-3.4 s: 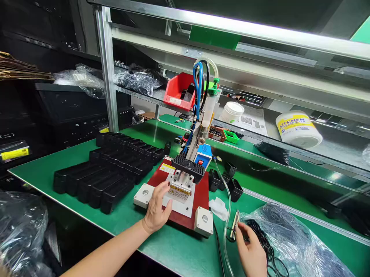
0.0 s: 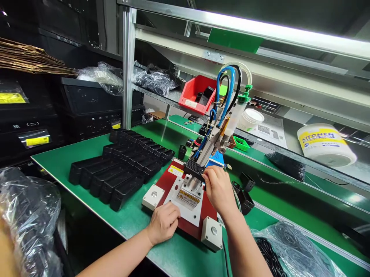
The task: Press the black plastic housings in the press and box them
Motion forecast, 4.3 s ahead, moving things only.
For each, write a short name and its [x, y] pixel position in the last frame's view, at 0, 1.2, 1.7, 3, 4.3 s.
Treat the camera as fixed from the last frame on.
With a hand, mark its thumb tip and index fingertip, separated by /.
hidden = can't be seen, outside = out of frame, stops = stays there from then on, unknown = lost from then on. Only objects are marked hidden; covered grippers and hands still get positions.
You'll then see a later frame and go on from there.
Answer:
left hand: [175, 215]/[179, 219] [168, 217]/[175, 219] [155, 204]/[159, 198] [157, 201]/[159, 196] [158, 199]/[160, 195]
right hand: [205, 173]/[203, 176] [214, 223]/[218, 209] [209, 246]/[214, 231] [205, 241]/[210, 230] [206, 240]/[209, 230]

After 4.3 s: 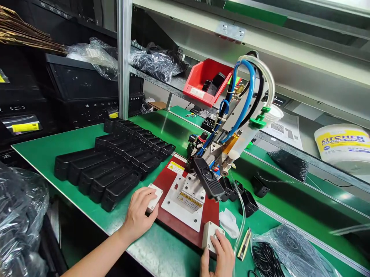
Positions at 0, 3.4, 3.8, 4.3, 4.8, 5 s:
black plastic housing: hidden outside outside [223, 195] [211, 175] [209, 175]
left hand: [155, 202]/[158, 197] outside outside [224, 211]/[218, 186] [206, 177]/[206, 175] [200, 166]/[201, 167]
right hand: [207, 248]/[211, 237] outside outside [229, 205]/[229, 187] [224, 173]/[217, 165] [223, 174]/[219, 166]

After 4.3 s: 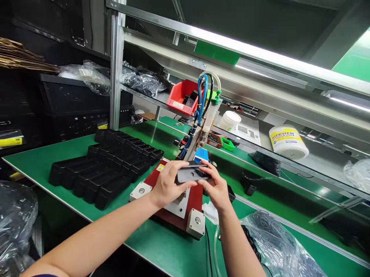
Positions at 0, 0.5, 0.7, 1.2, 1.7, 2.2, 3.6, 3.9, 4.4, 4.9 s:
black plastic housing: [193, 174] [187, 168] [186, 168] [188, 169] [190, 170] [195, 171] [188, 169] [186, 169] [184, 172] [183, 168]
left hand: [193, 184]/[187, 166] [183, 164]/[183, 164] [178, 158]/[180, 159] [181, 151]/[186, 151] [181, 151]/[187, 151] [183, 147]/[189, 151] [182, 152]/[187, 155] [182, 152]/[187, 155] [182, 153]/[187, 155] [180, 144]/[186, 152]
right hand: [198, 181]/[199, 170] [197, 162]/[194, 158] [197, 164]/[195, 159] [193, 169]/[194, 161] [190, 168]/[193, 160] [192, 167]/[194, 162] [188, 171]/[193, 166] [189, 170]/[191, 171] [189, 171]/[191, 170] [187, 171]/[196, 165]

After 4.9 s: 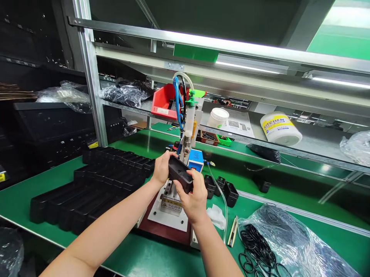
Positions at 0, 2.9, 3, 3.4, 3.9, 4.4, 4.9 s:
ribbed black plastic plate: hidden hidden hidden hidden outside [185, 256] [174, 254]
black plastic housing: [180, 174] [141, 151] stops

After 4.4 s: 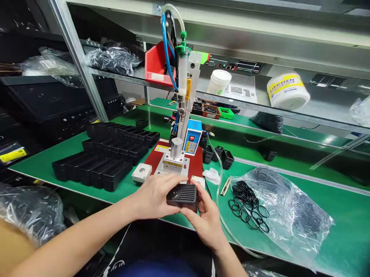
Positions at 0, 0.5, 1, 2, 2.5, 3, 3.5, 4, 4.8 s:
ribbed black plastic plate: [182, 195] [174, 194] [175, 204] [174, 196] [178, 177] [181, 138] [180, 139] [181, 140] [178, 140]
left hand: [180, 207]/[186, 181] [177, 208]/[180, 199] [175, 203]/[184, 205] [156, 183]/[165, 181] [170, 179]/[172, 160] [173, 136]/[174, 133] [174, 140]/[175, 136] [177, 144]/[177, 137] [170, 133]/[171, 136]
right hand: [183, 209]/[192, 181] [180, 192]/[187, 175] [184, 187]/[185, 177] [186, 203]/[190, 183] [181, 188]/[191, 168] [188, 137]/[188, 132] [186, 136]/[185, 134] [187, 135]/[187, 137] [186, 136]/[184, 138]

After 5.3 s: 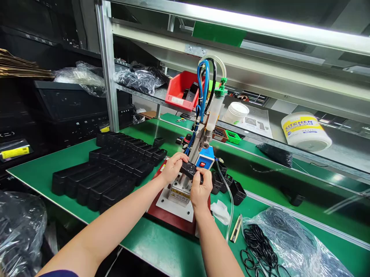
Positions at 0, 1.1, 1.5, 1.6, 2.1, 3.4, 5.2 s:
black rubber ring: hidden [244, 255] [242, 252] [248, 247] [188, 167] hidden hidden
left hand: [181, 160]/[186, 164] [156, 244]/[160, 245] [154, 234]/[158, 234] [156, 229]/[159, 229] [152, 223]/[156, 226] unknown
right hand: [198, 173]/[196, 172] [252, 253]/[247, 250] [243, 253]/[241, 258] [245, 240]/[243, 243] [192, 170]/[190, 172] [197, 238]/[201, 232] unknown

